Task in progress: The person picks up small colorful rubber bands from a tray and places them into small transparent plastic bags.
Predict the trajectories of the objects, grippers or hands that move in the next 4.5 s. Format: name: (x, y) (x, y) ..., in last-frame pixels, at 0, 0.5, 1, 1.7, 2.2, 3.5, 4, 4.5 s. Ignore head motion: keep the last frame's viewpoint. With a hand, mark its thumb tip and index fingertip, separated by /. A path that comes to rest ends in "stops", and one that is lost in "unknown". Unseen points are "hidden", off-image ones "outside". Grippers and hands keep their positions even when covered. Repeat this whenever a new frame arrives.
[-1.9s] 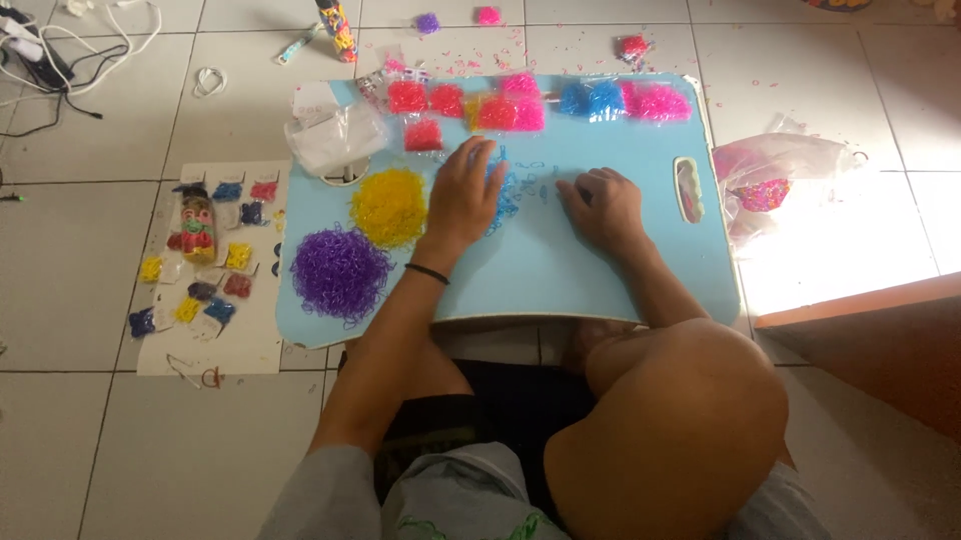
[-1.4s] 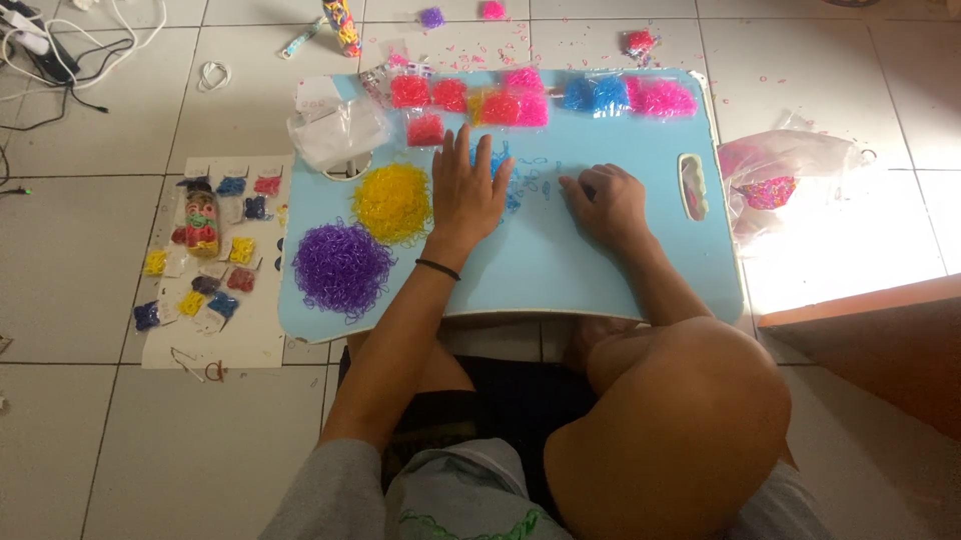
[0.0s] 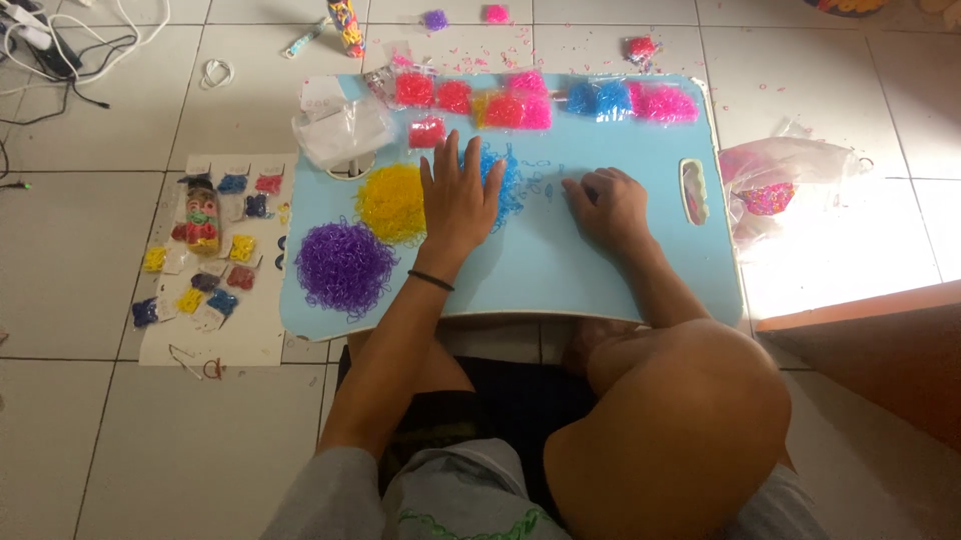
small clear plastic bag: hidden hidden hidden (347, 127) (437, 123) (505, 170) (511, 173) (527, 171)
left hand: (501, 160)/(479, 140) (250, 255)/(247, 229) (296, 148)/(294, 147) (356, 130)/(350, 139) (441, 128)/(443, 107) (509, 166)/(510, 169) (508, 166)/(517, 173) (520, 169)/(525, 166)
right hand: (570, 178)/(587, 209) (570, 174)/(586, 207) (567, 181)/(593, 207) (574, 189)/(588, 206) (577, 181)/(590, 199) (582, 165)/(580, 172) (559, 187)/(562, 183) (544, 167)/(542, 166)

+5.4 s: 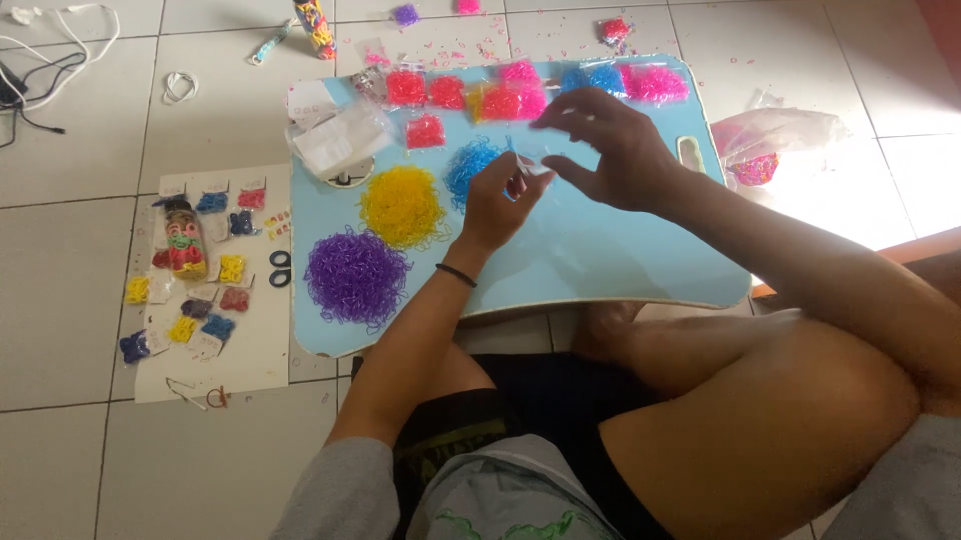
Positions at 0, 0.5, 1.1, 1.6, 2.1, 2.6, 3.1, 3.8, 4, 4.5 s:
small clear plastic bag: (529, 168) (532, 176) (533, 179) (530, 191) (523, 193) (515, 195) (518, 199) (471, 141) (463, 140) (463, 146)
left hand: (549, 176)/(533, 174) (546, 182)/(531, 182) (554, 190)/(545, 159) (557, 191)/(545, 176) (561, 185)/(550, 186) (532, 170)/(532, 173) (550, 176)/(543, 172) (487, 140)/(480, 126) (479, 134)/(469, 120) (479, 138)/(470, 131)
right hand: (551, 164)/(541, 129) (557, 167)/(557, 161) (565, 184)/(569, 185) (549, 231)/(537, 211) (537, 247)/(538, 223) (514, 225)/(517, 210) (525, 232)/(525, 210) (558, 117)/(566, 115) (558, 124)/(566, 122) (532, 179)/(514, 167)

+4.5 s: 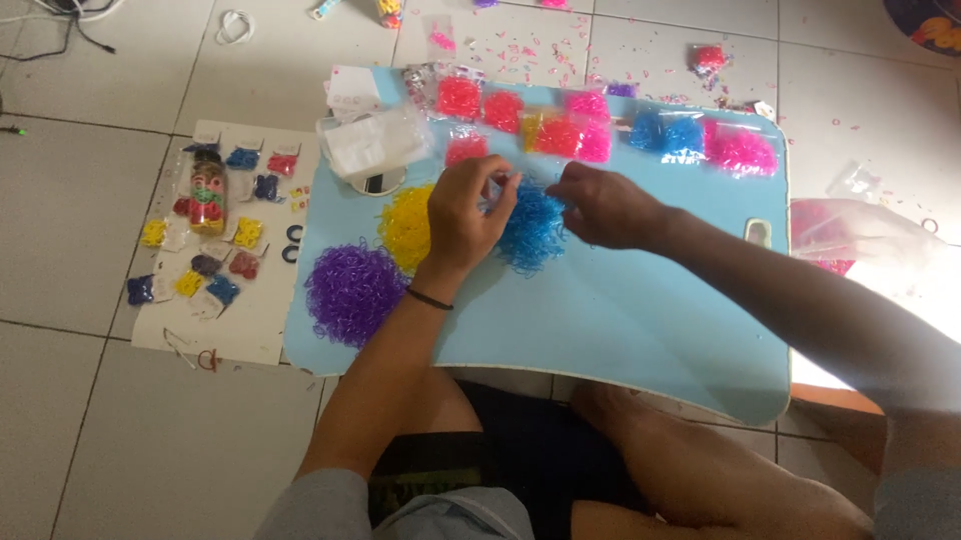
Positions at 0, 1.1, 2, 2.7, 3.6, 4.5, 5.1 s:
pinch of blue rubber bands: (550, 198) (540, 196) (539, 204) (543, 200) (540, 198) (544, 190) (504, 191)
right hand: (568, 216)/(551, 199) (552, 204)/(541, 200) (555, 200)/(547, 194) (554, 192)/(543, 187) (555, 194)/(557, 192) (558, 185)/(549, 180) (522, 197)/(502, 186)

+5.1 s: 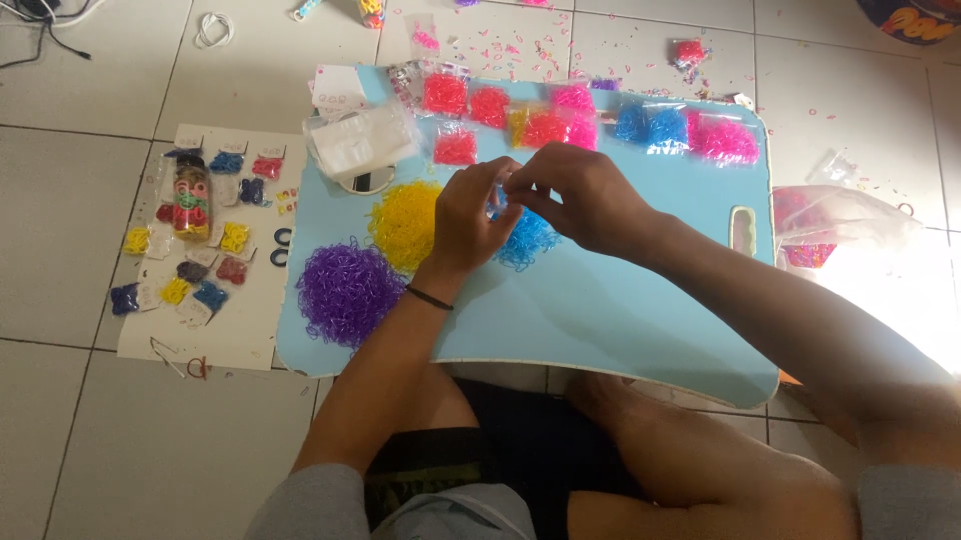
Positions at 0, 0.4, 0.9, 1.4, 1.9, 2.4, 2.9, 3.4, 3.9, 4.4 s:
left hand: (524, 192)/(516, 167) (525, 196)/(521, 166) (526, 199)/(520, 167) (526, 199)/(518, 170) (531, 197)/(520, 169) (541, 208)/(535, 186) (526, 191)/(517, 168) stops
right hand: (523, 195)/(504, 184) (520, 201)/(502, 193) (524, 204)/(501, 198) (522, 201)/(507, 194) (514, 200)/(502, 192) (513, 221)/(501, 211) (551, 149)/(536, 143) (580, 221)/(576, 217) (550, 239)/(543, 217) (567, 208)/(554, 205)

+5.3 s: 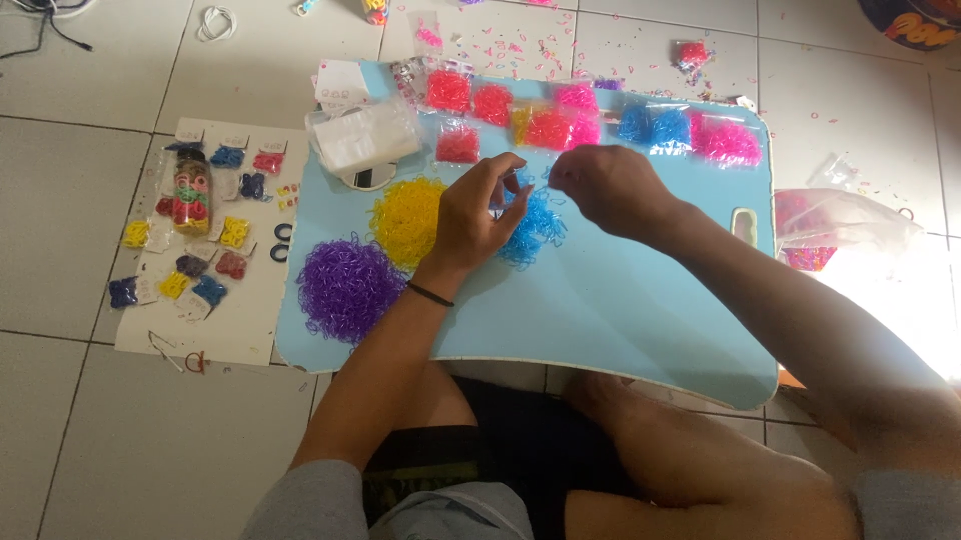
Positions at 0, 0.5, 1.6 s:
pinch of blue rubber bands: (550, 185) (518, 189) (508, 197)
right hand: (565, 182)/(555, 177) (532, 191)/(530, 184) (516, 205)/(520, 198)

